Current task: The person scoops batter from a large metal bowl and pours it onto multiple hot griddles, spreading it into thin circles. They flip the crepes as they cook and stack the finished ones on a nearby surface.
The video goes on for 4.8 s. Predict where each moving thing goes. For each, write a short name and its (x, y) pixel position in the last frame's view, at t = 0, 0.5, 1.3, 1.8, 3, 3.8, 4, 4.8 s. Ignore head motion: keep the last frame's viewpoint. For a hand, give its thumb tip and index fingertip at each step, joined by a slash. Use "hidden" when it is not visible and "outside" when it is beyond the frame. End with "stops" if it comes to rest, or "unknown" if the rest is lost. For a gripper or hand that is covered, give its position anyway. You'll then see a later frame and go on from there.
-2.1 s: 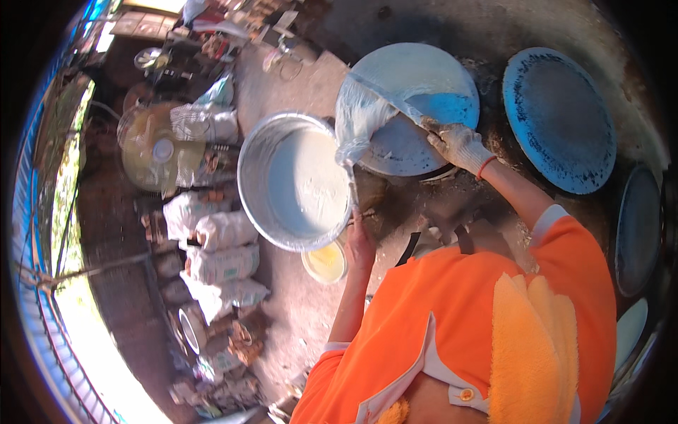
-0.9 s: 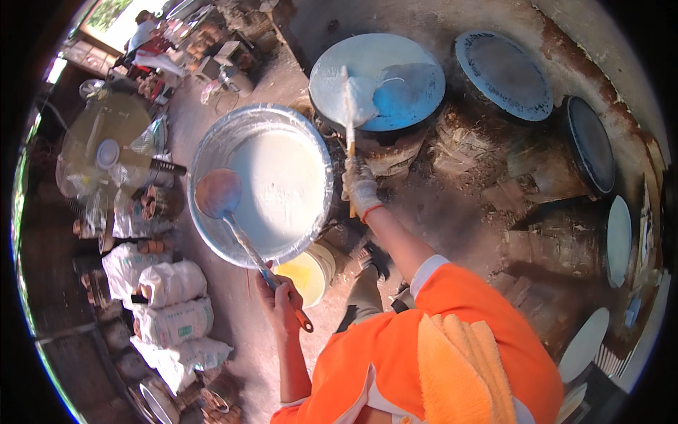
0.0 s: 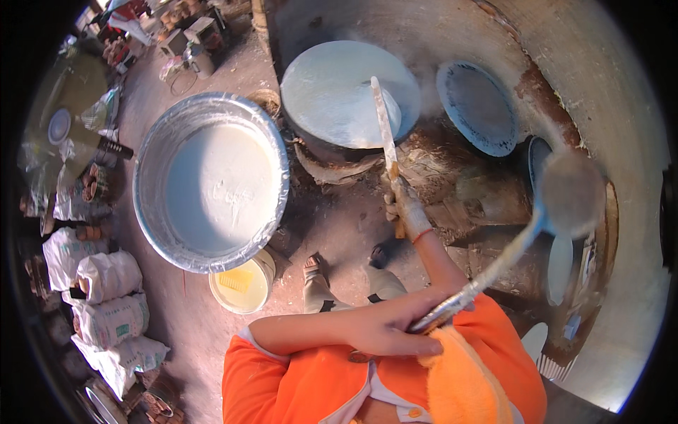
metal ladle with blue handle: (514, 252) (588, 188) (360, 163) (355, 113) (349, 109) (507, 35) (532, 71) (491, 113)
long spreading spatula with wooden handle: (389, 148) (393, 148) (400, 129) (407, 116) (377, 132) (356, 157) (468, 130) (502, 151)
left hand: (435, 349)/(468, 302) (527, 317)/(532, 259) (370, 212)/(365, 189) (368, 147)/(360, 134) (351, 124)/(345, 131) (494, 33)/(508, 50) (523, 72)/(532, 85) (471, 123)/(483, 114)
right hand: (392, 180)/(390, 192) (390, 206)/(387, 207) (420, 163)/(423, 172) (415, 133)/(411, 137) (395, 162)/(386, 166) (383, 194)/(375, 185) (460, 164)/(452, 164) (495, 171)/(491, 164)

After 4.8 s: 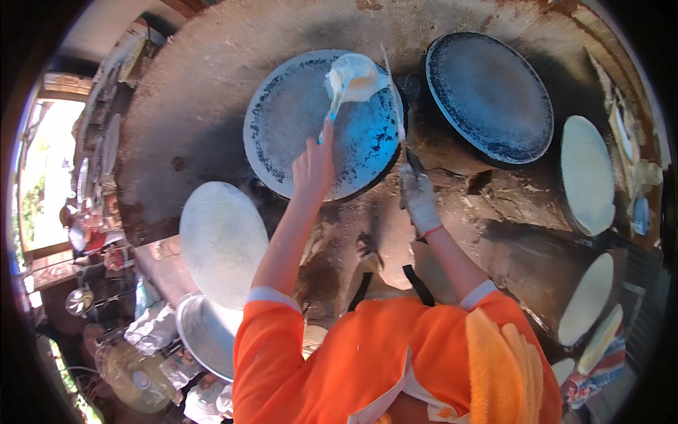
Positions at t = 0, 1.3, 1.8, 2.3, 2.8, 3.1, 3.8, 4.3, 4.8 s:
metal ladle with blue handle: (334, 108) (216, 214) (223, 198) (240, 124) (268, 213) (311, 234) (193, 312) (223, 359) (239, 306)
long spreading spatula with wooden handle: (399, 122) (335, 96) (319, 99) (305, 132) (325, 141) (305, 163) (273, 222) (343, 210) (368, 197)
left hand: (321, 155)/(325, 124) (233, 249)/(230, 222) (240, 227)/(237, 207) (259, 146)/(253, 137) (293, 264)/(277, 245) (337, 280)/(321, 263) (234, 344)/(216, 325) (261, 386)/(241, 366) (278, 349)/(261, 323)
right hand: (407, 163)/(398, 151) (366, 126)/(373, 120) (358, 119)/(365, 117) (346, 136)/(356, 134) (366, 160)/(359, 150) (350, 175)/(345, 166) (282, 243)/(281, 248) (349, 235)/(342, 242) (386, 240)/(385, 243)

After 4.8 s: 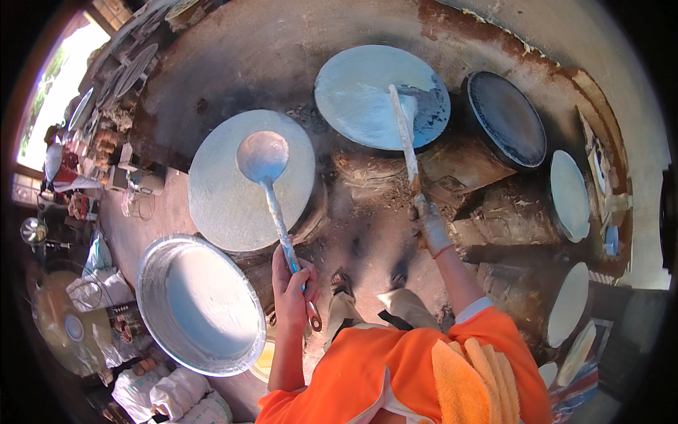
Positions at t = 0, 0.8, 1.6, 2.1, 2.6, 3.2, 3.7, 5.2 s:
metal ladle with blue handle: (274, 209) (353, 161) (406, 127) (397, 111) (402, 112) (374, 106) (379, 116) (590, 171)
long spreading spatula with wooden handle: (409, 157) (429, 131) (430, 88) (435, 126) (422, 119) (397, 120) (421, 124) (580, 185)
left hand: (305, 272)/(290, 238) (387, 223)/(365, 188) (431, 185)/(413, 156) (406, 159)/(399, 137) (411, 153)/(406, 136) (378, 127)/(374, 126) (359, 137)/(379, 128) (585, 177)/(580, 177)
right hand: (416, 196)/(412, 202) (440, 164)/(437, 176) (448, 114)/(449, 117) (434, 168)/(430, 164) (439, 153)/(434, 147) (416, 156)/(408, 152) (428, 144)/(419, 134) (583, 222)/(581, 217)

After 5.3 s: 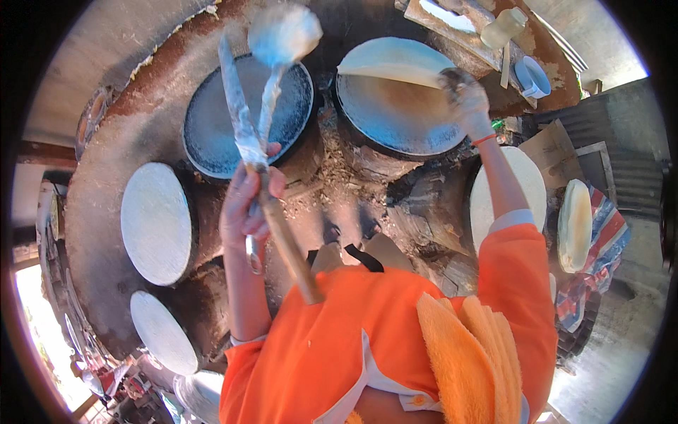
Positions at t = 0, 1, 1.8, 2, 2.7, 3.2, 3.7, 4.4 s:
metal ladle with blue handle: (268, 104) (464, 166) (342, 196) (279, 204) (223, 409) (252, 411) (229, 421) outside
long spreading spatula with wooden handle: (256, 164) (448, 195) (323, 235) (274, 261) (190, 365) (239, 394) (213, 401) outside
thin round crepe: (394, 60) (567, 225) (576, 226) stops
left hand: (246, 171)/(271, 147) (449, 202)/(445, 188) (317, 236)/(332, 219) (276, 273)/(284, 250) (236, 410)/(232, 406) (257, 409)/(258, 408) (240, 423)/(237, 419) outside
right hand: (449, 82)/(444, 75) (570, 258)/(570, 253) (453, 190)/(442, 192) (438, 180)/(423, 169) (230, 371)/(231, 370) (248, 395)/(251, 393) (218, 389)/(212, 397) (188, 423)/outside

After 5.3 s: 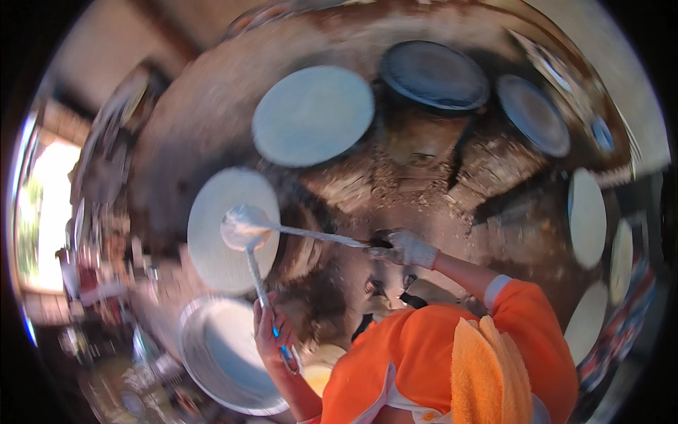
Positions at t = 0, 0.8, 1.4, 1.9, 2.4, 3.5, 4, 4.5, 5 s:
metal ladle with blue handle: (256, 273) (458, 71) (438, 57) (407, 50) (419, 67) (418, 45) (387, 91) (408, 99) (338, 67)
long spreading spatula with wooden handle: (334, 238) (483, 97) (486, 110) (451, 75) (468, 80) (442, 82) (441, 82) (473, 106) (394, 92)
left hand: (263, 308)/(270, 295) (443, 91)/(450, 77) (424, 74)/(431, 62) (404, 75)/(403, 62) (416, 90)/(414, 78) (421, 64)/(414, 54) (390, 122)/(384, 106) (407, 138)/(401, 120) (351, 106)/(342, 89)
right hand: (374, 254)/(373, 243) (483, 116)/(484, 111) (482, 131)/(489, 127) (453, 95)/(456, 89) (474, 103)/(475, 96) (461, 102)/(463, 108) (459, 99)/(457, 106) (499, 123)/(488, 121) (391, 112)/(389, 116)

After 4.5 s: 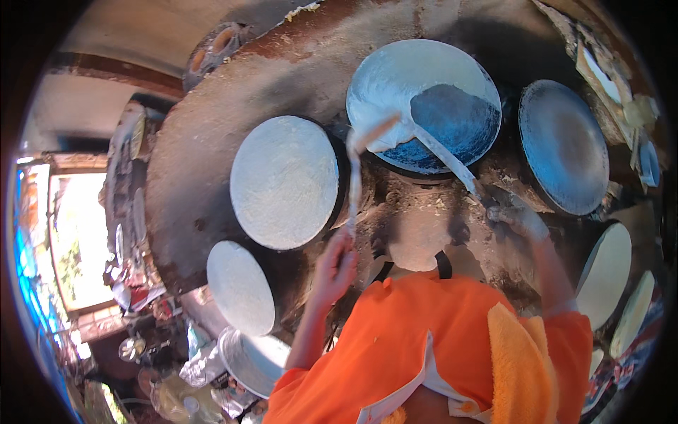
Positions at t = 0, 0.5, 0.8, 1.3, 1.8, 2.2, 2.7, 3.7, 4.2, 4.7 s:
metal ladle with blue handle: (354, 185) (254, 183) (247, 246) (268, 231) (281, 233) (327, 242) (346, 210) (401, 144) (384, 140) (391, 84)
long spreading spatula with wooden handle: (456, 167) (349, 151) (385, 170) (386, 172) (415, 177) (423, 183) (451, 172) (477, 152) (441, 128) (455, 127)
left hand: (350, 254)/(345, 225) (277, 238)/(268, 208) (276, 296)/(261, 267) (290, 283)/(282, 253) (304, 283)/(294, 253) (352, 297)/(337, 260) (363, 264)/(353, 229) (398, 199)/(399, 167) (383, 191)/(386, 162) (388, 103)/(393, 98)
right hand: (489, 202)/(477, 185) (349, 182)/(349, 184) (383, 191)/(379, 196) (386, 203)/(385, 207) (419, 209)/(414, 217) (430, 201)/(428, 209) (469, 198)/(466, 211) (484, 182)/(480, 166) (446, 166)/(452, 152) (481, 165)/(475, 152)

